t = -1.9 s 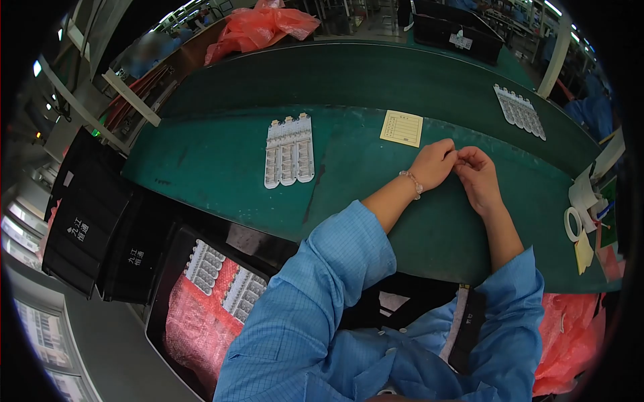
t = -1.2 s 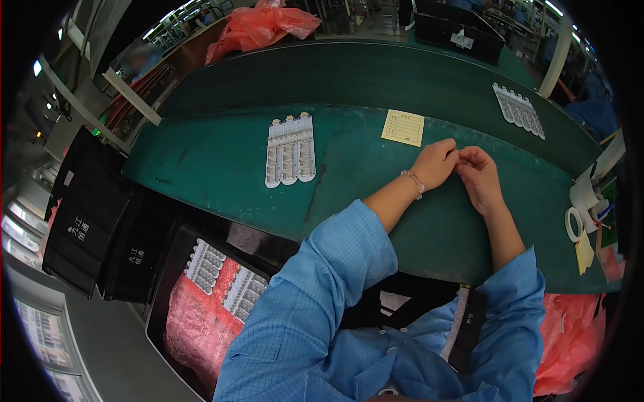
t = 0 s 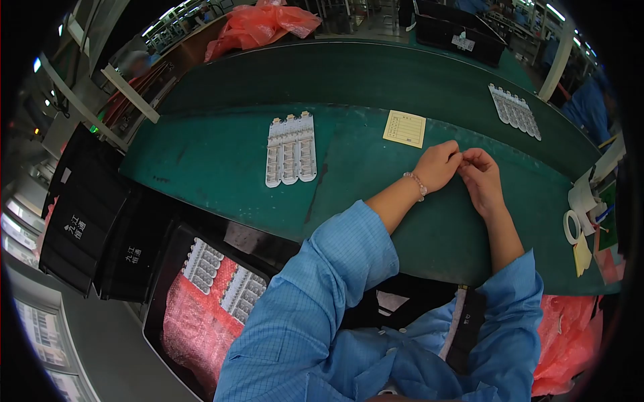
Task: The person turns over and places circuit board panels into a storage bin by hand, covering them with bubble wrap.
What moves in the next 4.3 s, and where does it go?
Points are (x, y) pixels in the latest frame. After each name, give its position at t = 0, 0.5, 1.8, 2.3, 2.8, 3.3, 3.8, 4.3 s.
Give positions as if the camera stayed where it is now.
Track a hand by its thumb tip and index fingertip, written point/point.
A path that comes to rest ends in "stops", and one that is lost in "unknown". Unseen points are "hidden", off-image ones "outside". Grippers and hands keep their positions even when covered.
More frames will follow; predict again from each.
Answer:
white five-strip circuit board panel: (514, 112) (514, 112) (502, 102) (470, 114) (466, 147) (472, 154) (488, 167) (500, 157)
left hand: (460, 154)/(453, 159) (466, 168)/(455, 176) (491, 214)/(473, 215) (460, 137)/(457, 128) (411, 129)/(426, 124) (413, 132)/(417, 110) (424, 138)/(431, 121) (401, 128)/(403, 107)
right hand: (465, 166)/(466, 155) (488, 132)/(489, 125) (493, 105)/(505, 88) (466, 151)/(485, 116) (498, 150)/(478, 142) (496, 162)/(477, 152) (496, 165)/(475, 154) (508, 168)/(493, 145)

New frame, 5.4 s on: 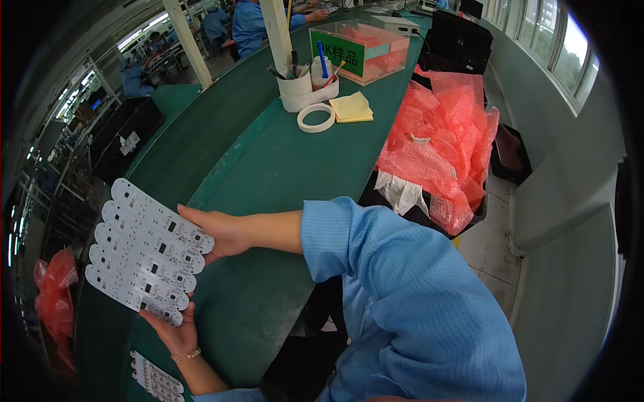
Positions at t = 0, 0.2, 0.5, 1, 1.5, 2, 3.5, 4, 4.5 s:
white five-strip circuit board panel: (147, 251) (148, 251) (159, 276) (170, 291) (174, 296) (176, 294) (169, 287) (167, 289) (176, 284)
left hand: (139, 309)/(151, 284) (139, 313)/(154, 284) (124, 311)/(135, 291) (127, 311)/(137, 296) (128, 312)/(139, 302) (131, 308)/(138, 301) (128, 318)/(132, 305) (128, 321)/(131, 306) (138, 311)/(145, 297)
right hand: (180, 209)/(166, 235) (181, 209)/(167, 237) (183, 231)/(172, 254) (184, 244)/(174, 268) (183, 244)/(172, 271) (182, 241)/(170, 268) (182, 250)/(171, 268) (181, 253)/(170, 270) (185, 245)/(177, 266)

